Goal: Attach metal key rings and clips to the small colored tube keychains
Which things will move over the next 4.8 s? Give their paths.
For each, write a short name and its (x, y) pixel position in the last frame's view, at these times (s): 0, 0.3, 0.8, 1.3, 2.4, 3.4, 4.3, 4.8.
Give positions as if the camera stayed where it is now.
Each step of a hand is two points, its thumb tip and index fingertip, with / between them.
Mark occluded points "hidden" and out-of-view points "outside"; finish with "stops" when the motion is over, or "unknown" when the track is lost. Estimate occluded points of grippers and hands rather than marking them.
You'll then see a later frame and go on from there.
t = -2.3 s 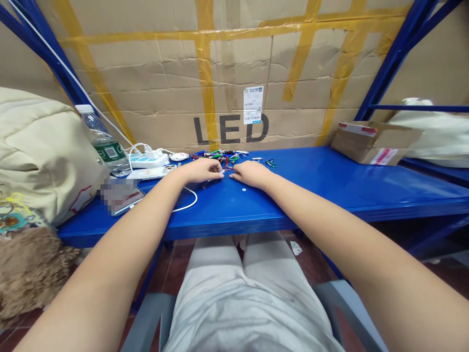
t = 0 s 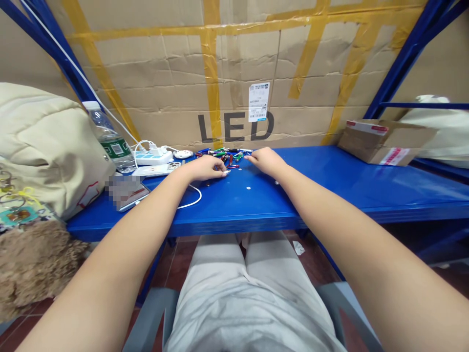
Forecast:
white tube keychain: hidden hidden hidden hidden hidden hidden (209, 144) (215, 155)
metal key clip: hidden hidden (270, 170) (266, 165) (234, 158) hidden hidden hidden
left hand: (228, 175)/(224, 175) (227, 175)/(225, 175) (222, 159)/(220, 159) (222, 160)/(223, 159) (232, 169)/(233, 172) (203, 144)/(203, 137) (208, 154)/(206, 154) (214, 163)/(213, 160)
right hand: (245, 157)/(252, 163) (246, 158)/(254, 163) (265, 148)/(270, 156) (265, 168)/(272, 171) (235, 160)/(238, 163) (243, 154)/(243, 155) (234, 167)/(233, 168) (228, 170)/(226, 173)

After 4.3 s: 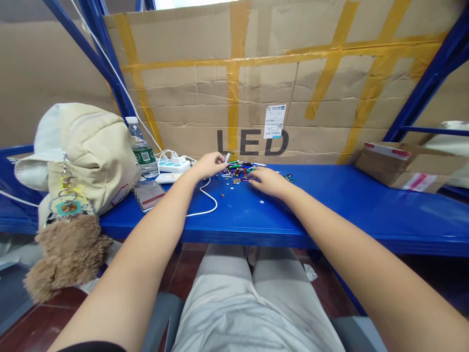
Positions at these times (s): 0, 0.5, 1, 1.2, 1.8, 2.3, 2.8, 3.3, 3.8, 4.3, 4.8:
white tube keychain: (227, 157) (232, 168) (235, 171) (235, 170) (237, 171) (235, 171) (236, 171) (236, 172) (239, 174) (248, 175) hidden
small metal ring: hidden hidden hidden hidden (273, 185) (273, 185) (269, 185) (268, 184) (260, 174) (250, 172) hidden
left hand: (226, 166)/(223, 166) (231, 175)/(230, 172) (232, 178)/(231, 175) (233, 177)/(233, 175) (234, 178)/(233, 176) (234, 177)/(233, 175) (235, 178)/(233, 176) (234, 179)/(233, 177) (237, 181)/(236, 180) (249, 184)/(247, 181) (242, 178)/(246, 175)

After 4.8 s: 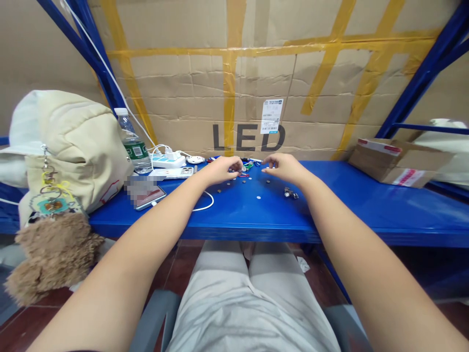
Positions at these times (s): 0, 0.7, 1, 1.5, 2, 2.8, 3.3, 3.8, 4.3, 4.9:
right hand: (263, 171)/(261, 165) (266, 180)/(265, 180) (260, 172)/(258, 171) (250, 171)/(248, 169) (249, 176)/(248, 171) (249, 167)/(247, 165) (252, 176)/(252, 176) (248, 175)/(252, 177) (246, 163)/(248, 165) (257, 180)/(259, 180)

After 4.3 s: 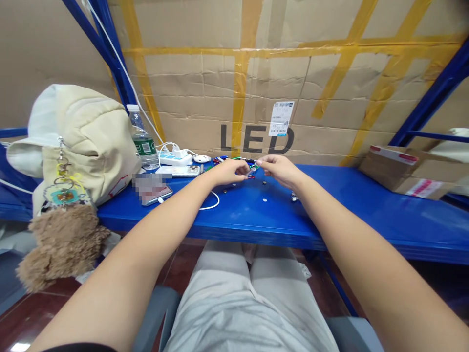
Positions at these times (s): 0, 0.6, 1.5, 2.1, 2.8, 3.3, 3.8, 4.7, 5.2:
white tube keychain: (251, 170) (249, 171) (248, 171) (248, 170) (255, 170) (260, 170) (258, 170) (260, 166) (255, 164)
left hand: (246, 178)/(248, 176) (245, 177)/(247, 175) (245, 179)/(245, 177) (246, 181)/(246, 178) (256, 173)/(256, 177) (258, 174)/(257, 178) (259, 173)/(255, 180) (259, 171)/(262, 172) (255, 165)/(255, 168)
right hand: (254, 164)/(256, 166) (264, 182)/(266, 183) (274, 178)/(274, 175) (284, 186)/(285, 186) (257, 172)/(260, 175) (258, 171)/(264, 175) (259, 169)/(263, 175) (261, 167)/(262, 175) (287, 154)/(285, 166)

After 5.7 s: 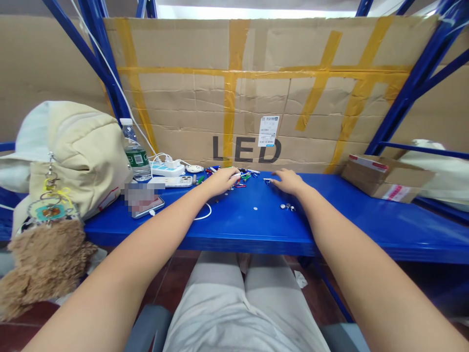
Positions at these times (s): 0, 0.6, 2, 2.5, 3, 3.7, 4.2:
metal key clip: (267, 181) (267, 182) (248, 185) (246, 181) hidden hidden hidden
left hand: (241, 175)/(241, 178) (243, 179)/(242, 183) (247, 180)/(241, 184) (246, 176)/(238, 181) (248, 183)/(242, 188) (240, 173)/(235, 178) (221, 151)/(228, 150)
right hand: (271, 181)/(272, 177) (270, 184)/(268, 182) (249, 181)/(250, 184) (246, 183)/(248, 186) (245, 182)/(247, 185) (246, 180)/(248, 182) (255, 178)/(255, 176)

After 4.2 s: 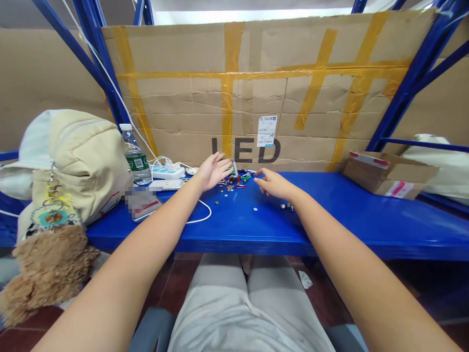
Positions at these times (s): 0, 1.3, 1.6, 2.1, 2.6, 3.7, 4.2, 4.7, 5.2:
left hand: (219, 153)/(226, 152) (220, 179)/(223, 175) (228, 187)/(231, 183) (231, 189)/(233, 185) stops
right hand: (254, 179)/(254, 177) (233, 197)/(227, 197) (240, 196)/(233, 197) (249, 192)/(243, 191) (255, 196)/(253, 199) (277, 200)/(273, 193) (295, 219)/(294, 219) (256, 191)/(256, 194) (253, 188)/(249, 190)

